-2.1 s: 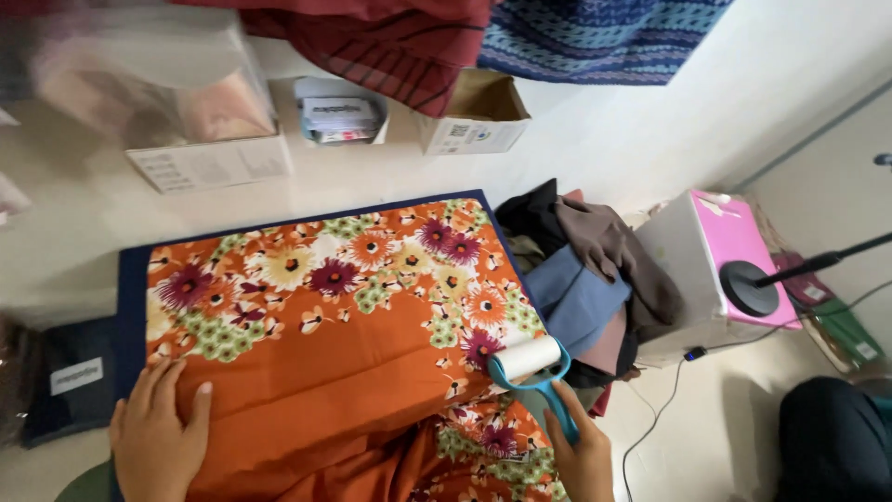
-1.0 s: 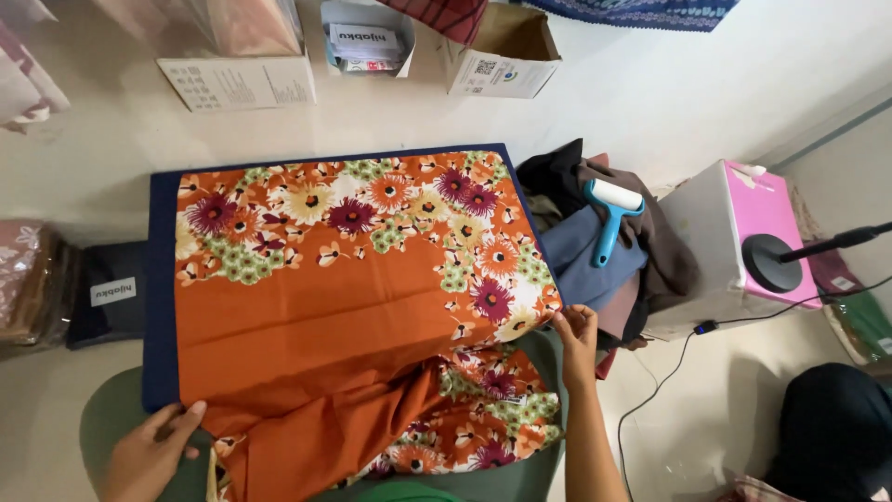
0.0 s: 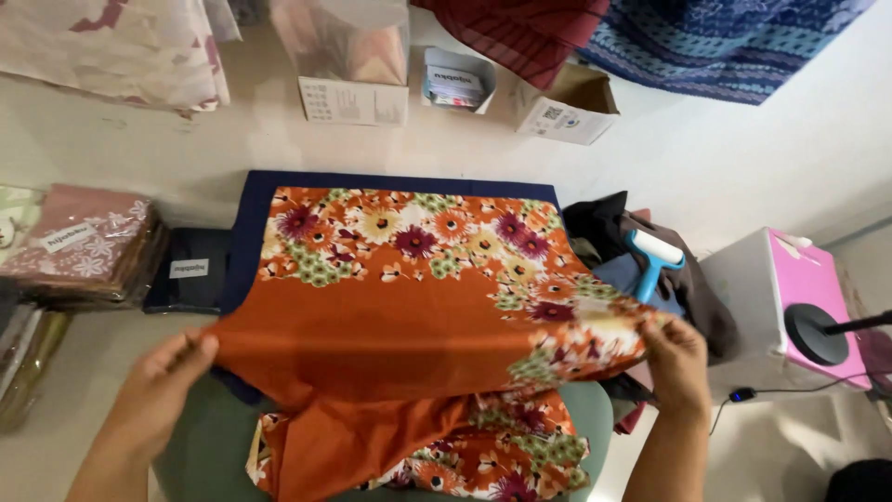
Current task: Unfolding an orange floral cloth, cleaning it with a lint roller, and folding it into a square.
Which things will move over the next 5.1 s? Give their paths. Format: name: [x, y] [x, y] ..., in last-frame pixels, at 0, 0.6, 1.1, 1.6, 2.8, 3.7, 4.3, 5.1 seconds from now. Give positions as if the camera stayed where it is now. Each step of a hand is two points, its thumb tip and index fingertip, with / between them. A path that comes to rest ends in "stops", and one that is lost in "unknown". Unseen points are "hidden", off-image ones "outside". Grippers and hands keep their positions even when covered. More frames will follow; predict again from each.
orange floral cloth: [418, 342] [411, 286] [410, 293] stops
blue-handled lint roller: [654, 265] [654, 265] [654, 265] [671, 266] [407, 332] [448, 331] [434, 195] [499, 209]
left hand: [209, 346]/[218, 338] [266, 183]/[260, 191] [261, 200]/[241, 183] [227, 353]/[224, 320] [275, 286]/[267, 260] [279, 289]/[264, 260] [278, 293]/[264, 267] [278, 298]/[264, 272]
right hand: [650, 325]/[645, 321] [554, 190]/[558, 201] [586, 211]/[599, 215] [664, 293]/[676, 292] [427, 375]/[423, 342] [460, 378]/[466, 343] [437, 228]/[446, 203] [498, 233]/[508, 217]

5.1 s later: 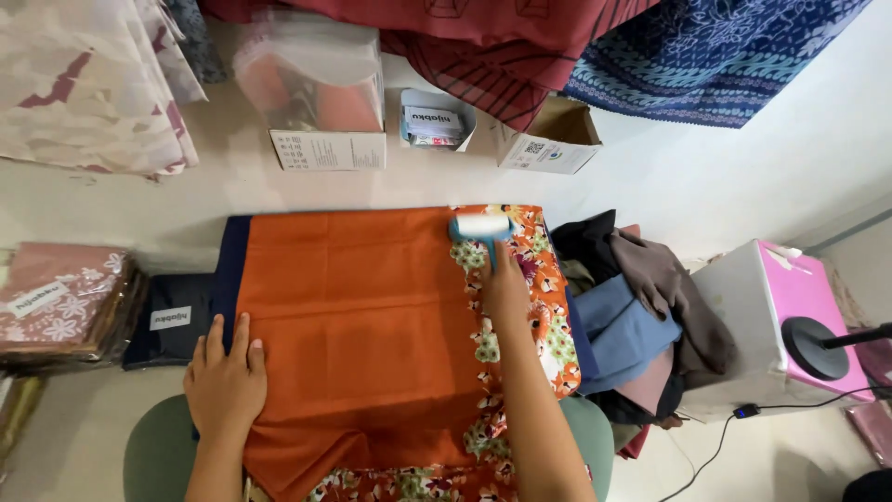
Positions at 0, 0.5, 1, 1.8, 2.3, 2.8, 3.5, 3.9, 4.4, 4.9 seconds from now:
orange floral cloth: [397, 349] [397, 349] [397, 349] [397, 349] [397, 349] [397, 349] [397, 381] [397, 376] [402, 337] [393, 310]
blue-handled lint roller: [485, 234] [540, 376] [528, 237] [603, 321] [592, 115] [573, 156] stops
right hand: [485, 261]/[494, 244] [547, 431]/[562, 393] [529, 266]/[540, 244] [611, 376]/[630, 344] [588, 149]/[604, 120] [647, 207]/[629, 202] [572, 402]/[583, 387] [620, 376]/[627, 370] [578, 215]/[581, 210] [531, 227]/[533, 224]

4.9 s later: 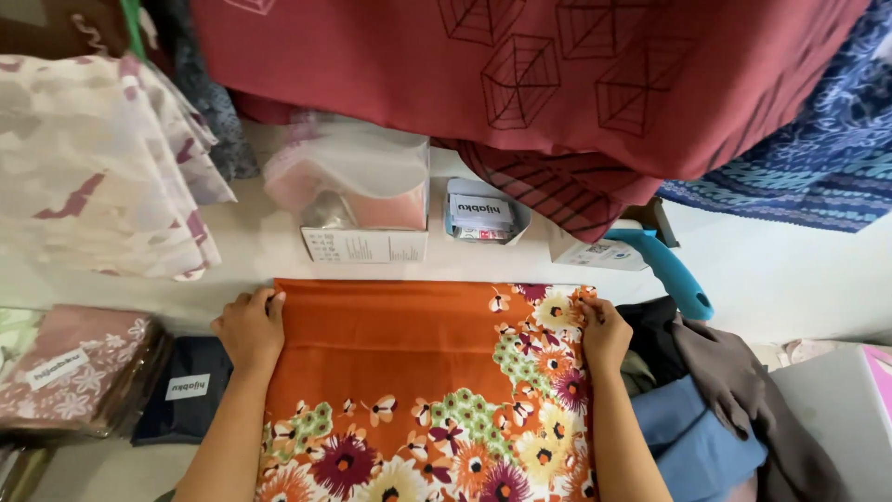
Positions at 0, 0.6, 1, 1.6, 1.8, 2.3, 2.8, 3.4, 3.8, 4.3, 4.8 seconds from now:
orange floral cloth: [429, 397] [431, 428] stops
blue-handled lint roller: [658, 259] [658, 259] [658, 259] [612, 225] [661, 232] [333, 402] [347, 418] [371, 314] [440, 452] [446, 339] [495, 484]
left hand: [281, 295]/[271, 297] [413, 364]/[403, 335] [276, 373]/[255, 335] [288, 423]/[262, 381] [279, 419]/[248, 385] [274, 425]/[252, 393] [269, 426]/[252, 401] [274, 423]/[259, 398] [273, 426]/[259, 401] [276, 430]/[262, 407] [273, 436]/[259, 411]
right hand: [583, 306]/[585, 304] [432, 383]/[440, 344] [582, 382]/[600, 351] [630, 255]/[643, 230] [646, 289]/[680, 262] [356, 442]/[346, 406] [368, 474]/[370, 434] [374, 353]/[383, 324] outside/[461, 476] [450, 386]/[460, 352] outside

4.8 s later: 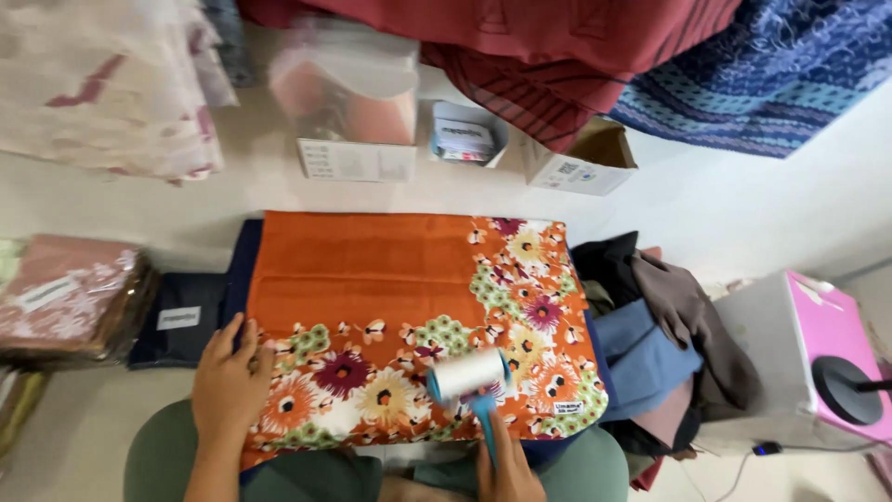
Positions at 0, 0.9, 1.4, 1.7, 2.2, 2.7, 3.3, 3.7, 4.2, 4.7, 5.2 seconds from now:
orange floral cloth: [415, 332] [415, 332] [415, 332] [415, 332] [415, 332] [415, 332] [415, 332] [415, 332] [414, 348] [412, 355] [402, 346]
blue-handled lint roller: [474, 390] [505, 332] [545, 314] [535, 242] [587, 401] [654, 119] [603, 177] stops
left hand: [269, 347]/[253, 327] [265, 348]/[251, 332] [265, 349]/[250, 332] [262, 346]/[249, 327] [267, 342]/[253, 324] [258, 312]/[250, 294] [228, 318]/[221, 325] [218, 448]/[201, 481] [218, 456]/[218, 461] [211, 449]/[212, 440] [210, 452]/[207, 444]
right hand: [482, 443]/[494, 410] [504, 383]/[521, 352] [548, 358]/[564, 331] [538, 274]/[550, 252] [592, 457]/[612, 421] [651, 179]/[672, 148] [657, 280]/[664, 261] [592, 422]/[611, 404] [583, 425]/[613, 399] [605, 409]/[633, 384] [592, 404]/[611, 382]

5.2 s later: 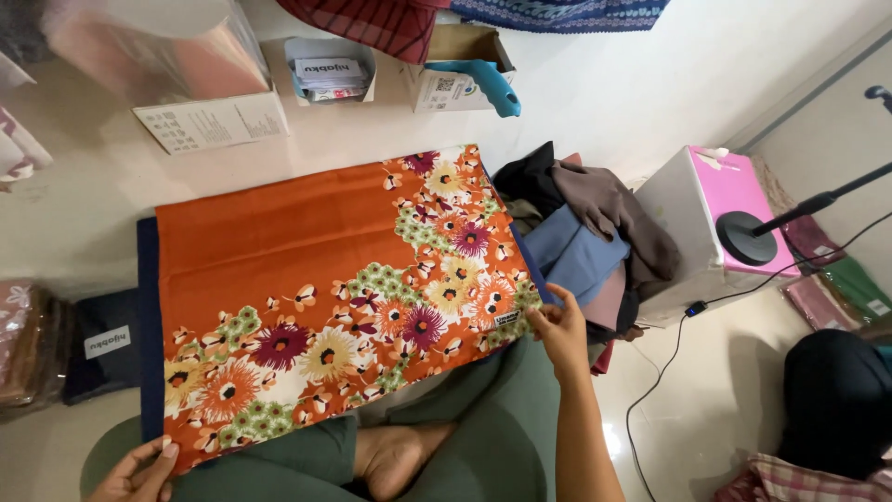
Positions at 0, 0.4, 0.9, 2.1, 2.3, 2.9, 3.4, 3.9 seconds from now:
orange floral cloth: [334, 300] [336, 304] [345, 303] [320, 250] [335, 266] [344, 274] stops
blue-handled lint roller: [484, 78] [484, 78] [484, 78] [484, 78] [484, 78] [484, 78] [497, 32] [249, 357]
left hand: [171, 452]/[167, 446] [171, 459]/[165, 454] [182, 462]/[185, 464] [117, 358]/[121, 354] [157, 390]/[152, 386] [183, 366]/[176, 336] [225, 351]/[208, 313] [214, 341]/[214, 310]
right hand: [530, 310]/[545, 287] [534, 318]/[543, 311] [538, 331]/[538, 323] [543, 245]/[537, 260] [531, 279]/[530, 294] [526, 176]/[535, 167] [511, 87]/[519, 51] [306, 350]/[284, 344]

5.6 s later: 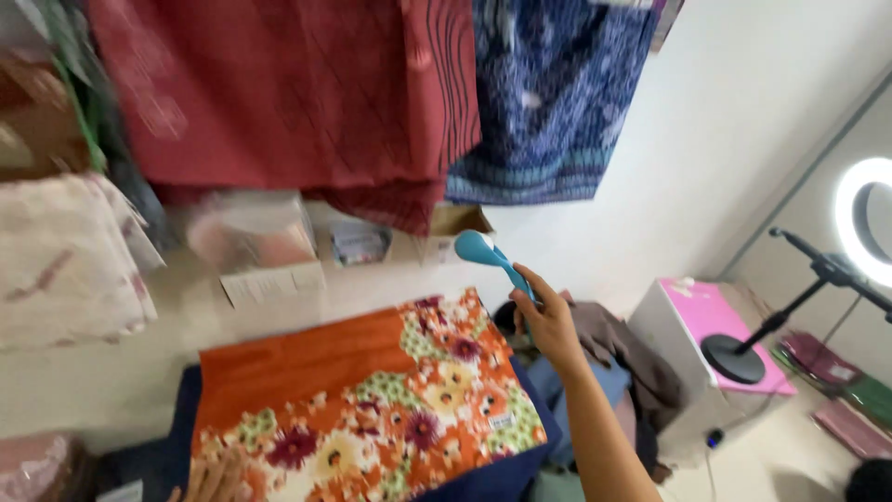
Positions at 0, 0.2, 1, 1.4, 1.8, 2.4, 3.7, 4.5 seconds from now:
orange floral cloth: [362, 411] [362, 411] [362, 411] [359, 386] [353, 373] [351, 373] [362, 476] [356, 455]
blue-handled lint roller: [492, 259] [481, 209] [472, 244] stops
right hand: [516, 293]/[513, 267] [498, 236]/[498, 217] [469, 460]/[453, 432] [452, 458]/[451, 424] [524, 370]/[520, 362] [465, 315]/[468, 313] [531, 395]/[531, 389] [496, 358]/[502, 363]

